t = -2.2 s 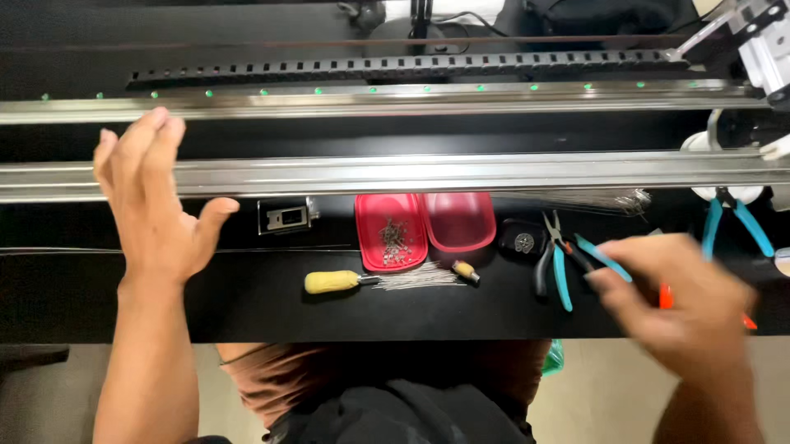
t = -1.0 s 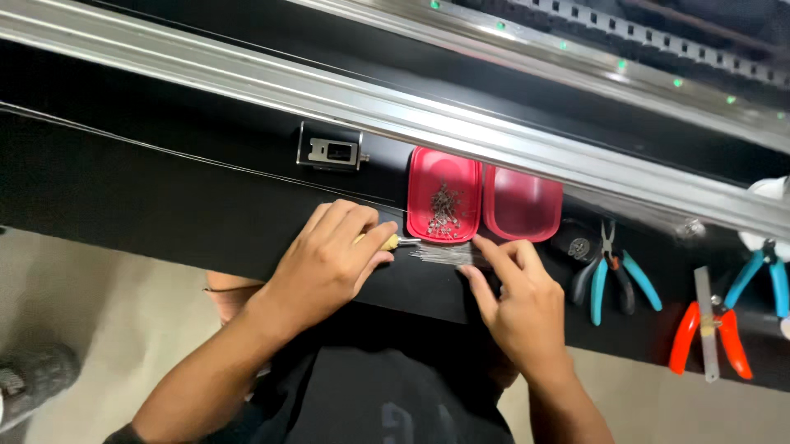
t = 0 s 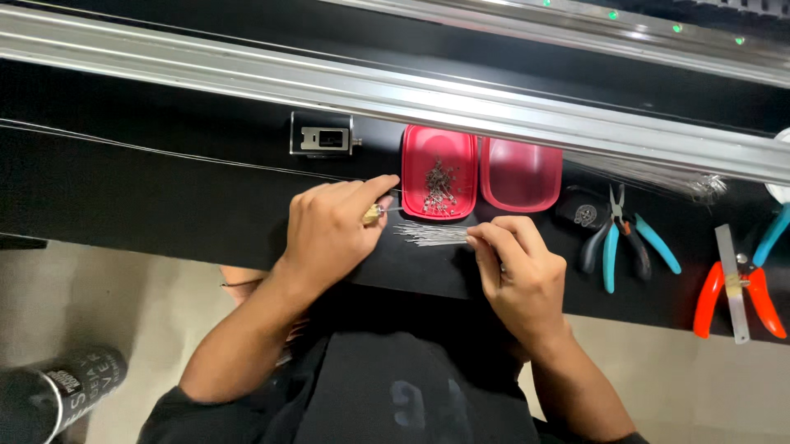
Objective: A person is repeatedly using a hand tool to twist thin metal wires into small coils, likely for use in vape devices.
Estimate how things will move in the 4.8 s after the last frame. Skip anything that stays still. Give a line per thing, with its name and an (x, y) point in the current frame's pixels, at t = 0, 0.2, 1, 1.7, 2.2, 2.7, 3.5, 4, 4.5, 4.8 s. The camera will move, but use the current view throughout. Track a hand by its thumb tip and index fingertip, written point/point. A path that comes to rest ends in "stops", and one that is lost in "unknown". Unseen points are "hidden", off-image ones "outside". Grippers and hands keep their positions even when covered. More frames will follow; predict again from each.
yellow-handled coiling rod tool: (369, 215) (374, 207) (422, 298) (424, 302) (430, 309) (418, 280) (430, 296) stops
short wooden winding cap with metal tip: hidden (519, 268) (524, 289) (518, 286) (529, 287) (530, 255) (487, 288) stops
short thin metal wire: hidden hidden (467, 282) (475, 253) (486, 256) (479, 274) (466, 303) (454, 269) (481, 266) (475, 275)
left hand: (388, 201)/(394, 187) (389, 196)/(393, 188) (444, 308)/(447, 284) (449, 306)/(448, 276) (466, 309)/(491, 278) (453, 285)/(461, 271) (456, 302)/(461, 288) (455, 299)/(451, 263) (450, 300)/(456, 289) (448, 301)/(451, 292)
right hand: (475, 233)/(471, 235) (492, 233)/(485, 232) (477, 274)/(473, 284) (468, 278)/(470, 288) (478, 278)/(477, 289) (520, 274)/(522, 231) (502, 277)/(488, 259) (484, 285)/(482, 287) (480, 295)/(478, 251) (483, 296)/(477, 257)

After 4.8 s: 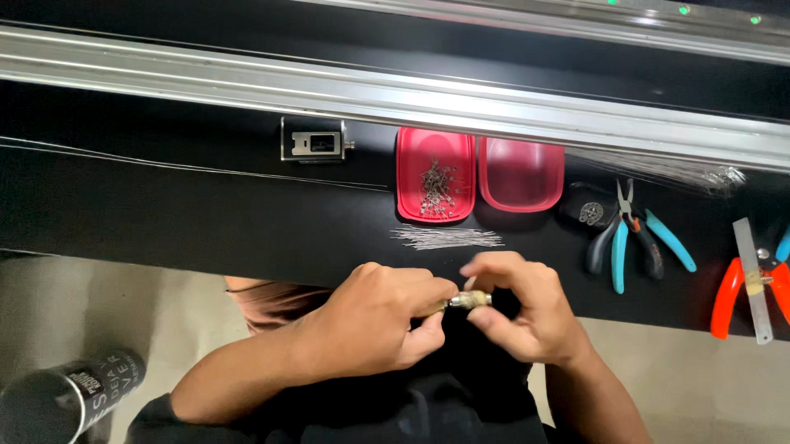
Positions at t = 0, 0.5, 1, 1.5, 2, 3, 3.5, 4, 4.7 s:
yellow-handled coiling rod tool: (432, 306) (427, 305) (395, 258) (380, 251) (416, 296) (414, 303) (418, 304) stops
short wooden winding cap with metal tip: (473, 300) (467, 297) (531, 257) (524, 272) (516, 290) (496, 280) (460, 303) (470, 304) (467, 305)
short thin metal wire: (463, 291) (451, 309) hidden hidden hidden hidden hidden hidden hidden
short thin metal wire: hidden hidden hidden hidden (477, 271) (456, 300) (445, 315) (453, 286) (445, 287)
left hand: (435, 320)/(439, 309) (428, 315)/(428, 296) (409, 266)/(420, 241) (396, 258)/(395, 231) (428, 318)/(431, 291) (422, 315)/(432, 296) (430, 318)/(436, 302) (432, 317)/(451, 304) (433, 321)/(432, 281)
right hand: (472, 314)/(467, 271) (485, 284)/(482, 314) (515, 263)/(514, 256) (476, 237)/(470, 241) (476, 275)/(472, 281) (496, 292)/(476, 262) (473, 306)/(457, 290) (461, 323)/(467, 290) (464, 311)/(462, 301)

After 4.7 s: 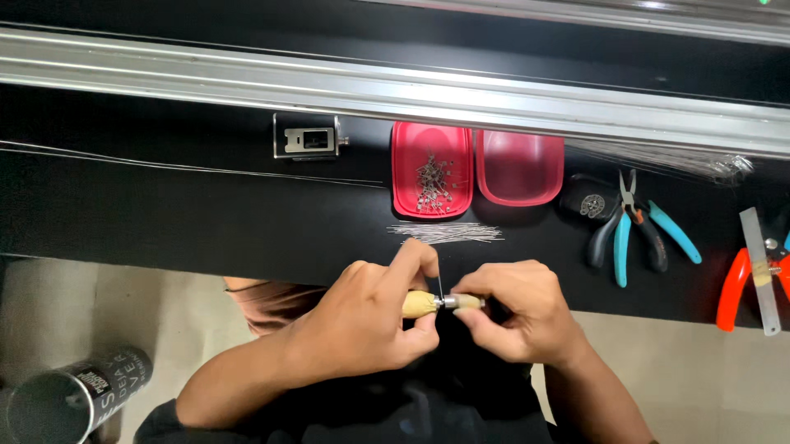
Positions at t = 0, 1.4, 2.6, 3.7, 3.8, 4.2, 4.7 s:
yellow-handled coiling rod tool: (417, 303) (381, 254) (413, 297) (410, 309) (417, 315) (427, 320) (428, 314)
short wooden winding cap with metal tip: (463, 301) hidden (488, 285) (453, 306) (460, 312) (473, 313) (467, 305)
short thin metal wire: hidden hidden (455, 250) (439, 323) (448, 349) (455, 334) (452, 333)
left hand: (428, 318)/(426, 278) (401, 263)/(392, 234) (428, 314)/(421, 279) (425, 325)/(431, 310) (428, 327)/(435, 312) (431, 328)/(441, 316) (431, 325)/(446, 309)
right hand: (459, 308)/(458, 297) (474, 230)/(469, 232) (442, 279)/(444, 286) (466, 310)/(452, 300) (477, 299)/(457, 285) (477, 330)/(474, 289) (484, 290)/(483, 313)

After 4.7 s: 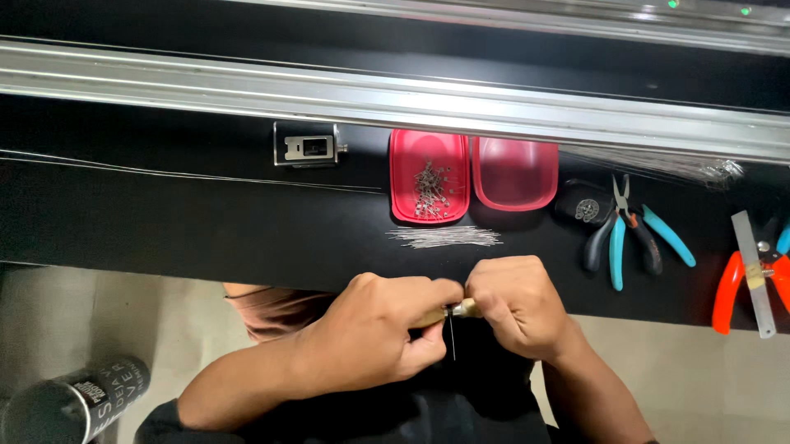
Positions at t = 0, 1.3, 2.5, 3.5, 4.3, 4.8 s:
yellow-handled coiling rod tool: (428, 317) (380, 249) (410, 288) (417, 312) (418, 309) (424, 310)
short wooden winding cap with metal tip: (467, 308) hidden (536, 284) (489, 272) (467, 310) (466, 303)
short thin metal wire: hidden hidden (488, 263) hidden (429, 289) (448, 313)
left hand: (431, 328)/(446, 312) (395, 253)/(413, 231) (421, 306)/(420, 281) (429, 321)/(435, 300) (433, 324)/(427, 278) (428, 319)/(442, 309)
right hand: (483, 293)/(482, 316) (468, 256)/(463, 237) (497, 258)/(496, 267) (481, 276)/(474, 269) (463, 321)/(466, 300) (487, 298)/(463, 300)

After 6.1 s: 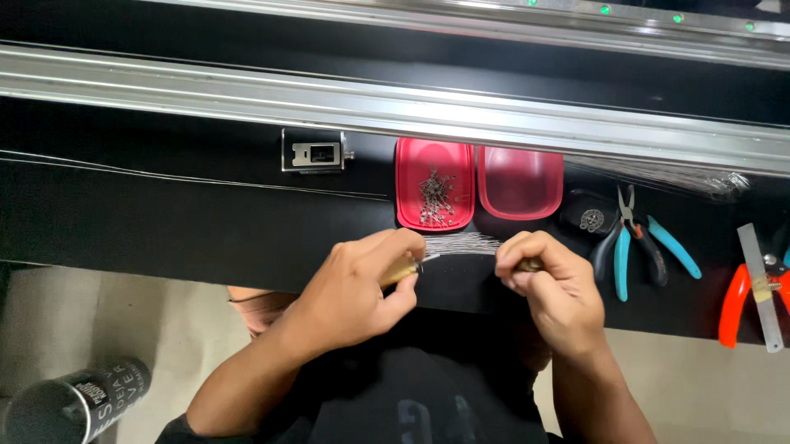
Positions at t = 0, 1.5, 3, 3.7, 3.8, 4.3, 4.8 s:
yellow-handled coiling rod tool: (399, 270) (422, 311) (419, 323) (418, 325) (420, 327) (427, 333) (418, 328)
short wooden winding cap with metal tip: (528, 264) (502, 301) (516, 313) (485, 317) (486, 318) (495, 331) (483, 327)
left hand: (410, 280)/(425, 255) (435, 330)/(435, 305) (426, 330)/(434, 314) (425, 331)/(434, 315) (427, 332)/(434, 316) (428, 333)/(435, 322) (425, 339)/(434, 322)
right hand: (514, 270)/(507, 267) (458, 293)/(457, 298) (506, 324)/(503, 325) (495, 321)/(496, 314) (496, 321)/(499, 316) (508, 335)/(511, 334) (494, 332)/(494, 335)

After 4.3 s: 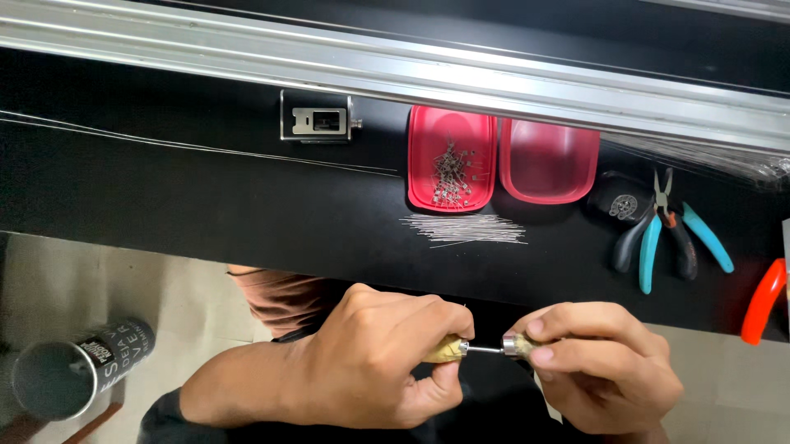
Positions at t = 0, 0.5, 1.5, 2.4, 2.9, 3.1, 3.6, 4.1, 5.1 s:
yellow-handled coiling rod tool: (444, 350) (433, 339) (443, 320) (457, 319) (433, 316) (431, 316) (431, 313) (398, 256) (443, 300)
short wooden winding cap with metal tip: (521, 345) (507, 340) (491, 317) (495, 308) (555, 280) (540, 279) hidden hidden (520, 285)
short thin metal wire: hidden hidden hidden (476, 309) (493, 309) (489, 307) (491, 303) hidden hidden
left hand: (445, 349)/(455, 339) (440, 352)/(452, 334) (447, 331)/(463, 300) (451, 315)/(453, 309) (468, 334)/(485, 300) (464, 330)/(481, 296) (465, 326)/(481, 294) (424, 269)/(410, 242) (455, 316)/(457, 283)
right hand: (537, 352)/(540, 351) (519, 346)/(520, 351) (480, 326)/(483, 309) (507, 300)/(511, 327) (531, 271)/(510, 264) (498, 258)/(496, 248) (490, 241)/(490, 223) (522, 229)/(518, 230) (472, 280)/(476, 290)

